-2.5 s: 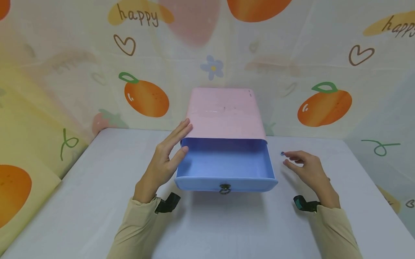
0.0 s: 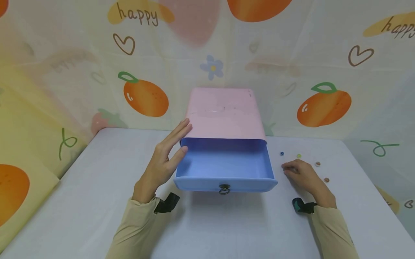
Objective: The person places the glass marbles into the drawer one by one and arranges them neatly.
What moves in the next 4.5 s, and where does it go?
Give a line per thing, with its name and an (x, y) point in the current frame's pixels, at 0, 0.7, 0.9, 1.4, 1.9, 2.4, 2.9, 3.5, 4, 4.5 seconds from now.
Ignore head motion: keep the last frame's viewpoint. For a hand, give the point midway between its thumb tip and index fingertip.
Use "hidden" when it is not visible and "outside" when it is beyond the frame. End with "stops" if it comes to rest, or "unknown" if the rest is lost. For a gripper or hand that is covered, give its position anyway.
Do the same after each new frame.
clear glass marble: (285, 168) (284, 166) (284, 166) (285, 163) (286, 160) (286, 157) (288, 155) stops
right hand: (279, 169) (278, 167) (279, 166) (279, 164) (279, 161) (280, 158) (281, 155) stops

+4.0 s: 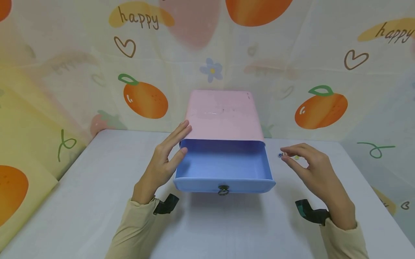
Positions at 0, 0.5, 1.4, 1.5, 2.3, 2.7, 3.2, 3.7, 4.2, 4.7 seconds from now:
clear glass marble: (285, 154) (283, 155) (272, 155) (271, 154) (248, 152) (243, 154) (236, 155) (234, 159) hidden hidden
right hand: (278, 154) (277, 156) (267, 157) (265, 157) (243, 155) (238, 156) (233, 157) (233, 159) (233, 158) (241, 156)

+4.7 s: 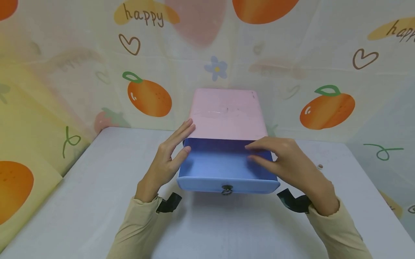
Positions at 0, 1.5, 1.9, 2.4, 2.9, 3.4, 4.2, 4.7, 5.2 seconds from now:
right hand: (245, 155) (267, 151) (273, 152) (277, 149) (278, 149) (276, 150) (277, 153) (277, 155) (276, 158)

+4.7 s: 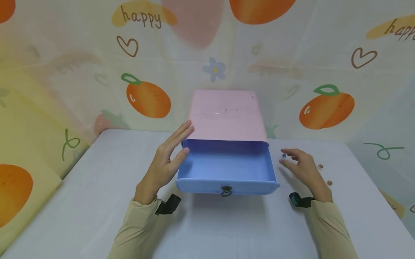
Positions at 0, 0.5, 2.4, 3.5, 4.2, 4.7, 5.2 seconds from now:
blue glass marble: (284, 155) (284, 155) (286, 159) (286, 165) (287, 163) (288, 161) (289, 158)
right hand: (277, 156) (276, 158) (278, 162) (281, 166) (281, 164) (282, 161) (282, 159)

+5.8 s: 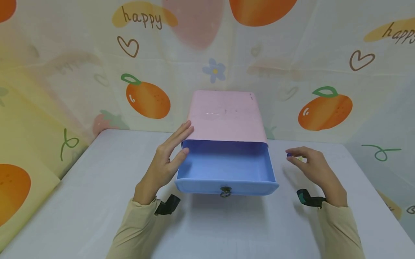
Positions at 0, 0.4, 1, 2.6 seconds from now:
blue glass marble: (289, 155) (289, 152) (288, 149) (276, 150)
right hand: (283, 156) (282, 153) (282, 150) (272, 153)

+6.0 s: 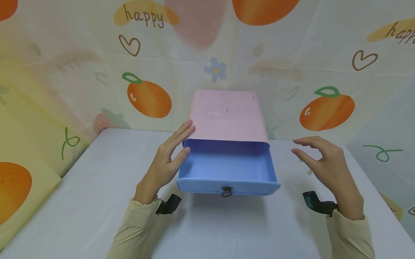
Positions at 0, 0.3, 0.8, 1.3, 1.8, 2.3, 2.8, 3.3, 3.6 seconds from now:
right hand: (290, 147) (292, 146) (293, 146) (294, 148) (294, 152) (291, 156) (291, 160) (292, 163) (292, 163)

